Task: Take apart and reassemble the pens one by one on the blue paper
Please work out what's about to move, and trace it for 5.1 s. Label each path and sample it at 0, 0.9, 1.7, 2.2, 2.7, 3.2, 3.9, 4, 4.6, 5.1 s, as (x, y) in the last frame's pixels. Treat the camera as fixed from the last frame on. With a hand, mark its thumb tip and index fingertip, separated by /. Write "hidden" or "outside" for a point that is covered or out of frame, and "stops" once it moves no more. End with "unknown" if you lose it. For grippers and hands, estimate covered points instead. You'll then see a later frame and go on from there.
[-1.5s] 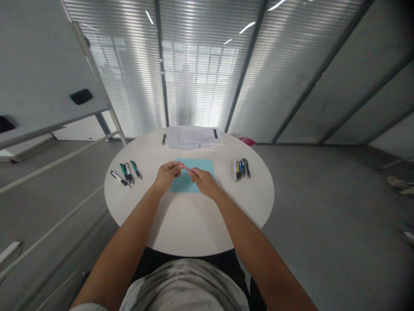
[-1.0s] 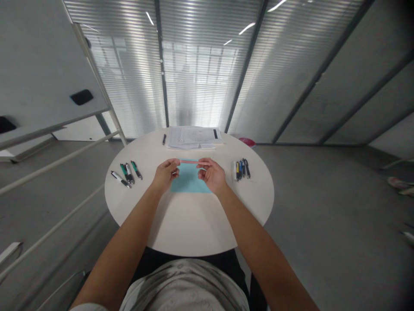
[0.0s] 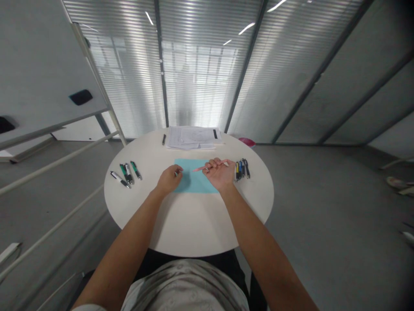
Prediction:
right hand: (225, 158)/(222, 164) (223, 156)/(219, 164) (212, 155)/(203, 159) (202, 167)/(201, 167) (201, 171)/(199, 177) unknown

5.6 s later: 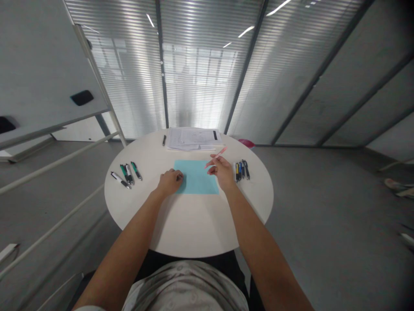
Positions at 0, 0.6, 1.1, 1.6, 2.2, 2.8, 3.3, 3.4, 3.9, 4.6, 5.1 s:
pink pen: (216, 156) (226, 164) (229, 165) (231, 167) (232, 169) stops
green pen with black grip: (136, 171) (136, 171) (136, 171) (136, 171) (136, 171) (136, 171) (136, 171) (136, 171) (139, 169) (155, 167) (191, 164)
left hand: (181, 178)/(183, 178) (180, 179)/(182, 178) (180, 179)/(182, 178) (180, 179)/(182, 177) (180, 178)/(182, 177) (180, 178)/(183, 177) (166, 169)/(166, 168) (162, 167)/(162, 167) (161, 170)/(158, 170) (158, 172)/(152, 169) (181, 168)/(182, 168)
right hand: (214, 158)/(212, 157) (224, 169)/(226, 164) (228, 170)/(227, 166) (232, 164)/(233, 170) (219, 166)/(219, 165) (204, 174)/(203, 175) (205, 175)/(204, 175) (205, 175)/(203, 175) (205, 175)/(203, 176) (205, 175)/(203, 175) (208, 165)/(206, 171)

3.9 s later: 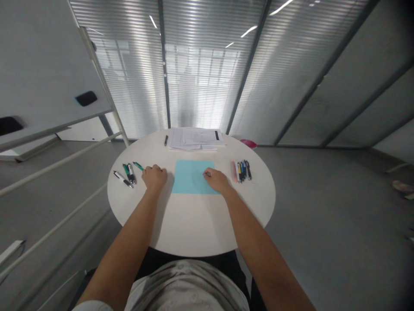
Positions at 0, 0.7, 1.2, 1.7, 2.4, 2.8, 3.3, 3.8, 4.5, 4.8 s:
green pen with black grip: (141, 168) (156, 166) (192, 164) (195, 170) (192, 166) (193, 165) (190, 171) (192, 168) stops
left hand: (162, 170)/(159, 170) (160, 172)/(154, 168) (182, 168)/(183, 167) (184, 167)/(185, 167) (176, 164)/(177, 171) (177, 164)/(177, 170) (177, 165)/(177, 169) (176, 163)/(175, 167) (177, 165)/(177, 169) (177, 165)/(177, 171)
right hand: (206, 175)/(204, 176) (206, 175)/(204, 175) (209, 165)/(207, 171) (206, 165)/(208, 175) (207, 161)/(209, 172) (209, 160)/(213, 171) (208, 169)/(208, 173) (207, 165)/(206, 175) (208, 161)/(211, 170) (208, 161)/(211, 169)

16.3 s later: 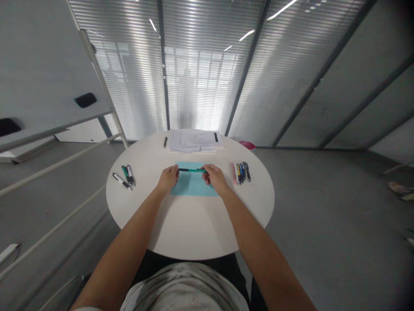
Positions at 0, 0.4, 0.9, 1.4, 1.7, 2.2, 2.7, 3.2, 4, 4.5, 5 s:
green pen with black grip: (192, 170) (192, 168) (192, 169) (193, 169) (194, 170) (196, 169) (197, 168) (201, 166) (211, 164) (209, 170) (212, 170)
left hand: (179, 164)/(178, 174) (178, 164)/(177, 173) (178, 164)/(177, 172) (180, 170)/(177, 173) (181, 171)/(178, 171) (183, 170)/(179, 171) (185, 171)/(183, 174) (184, 171)/(183, 174) (175, 168)/(174, 170) (178, 174)/(179, 174) (181, 177)/(182, 177)
right hand: (205, 164)/(202, 169) (204, 166)/(204, 167) (202, 167)/(202, 170) (204, 165)/(205, 167) (204, 166)/(205, 169) (206, 165)/(206, 167) (208, 163)/(208, 166) (212, 161)/(212, 163) (223, 157)/(222, 162) (214, 161)/(214, 164) (217, 159)/(217, 162)

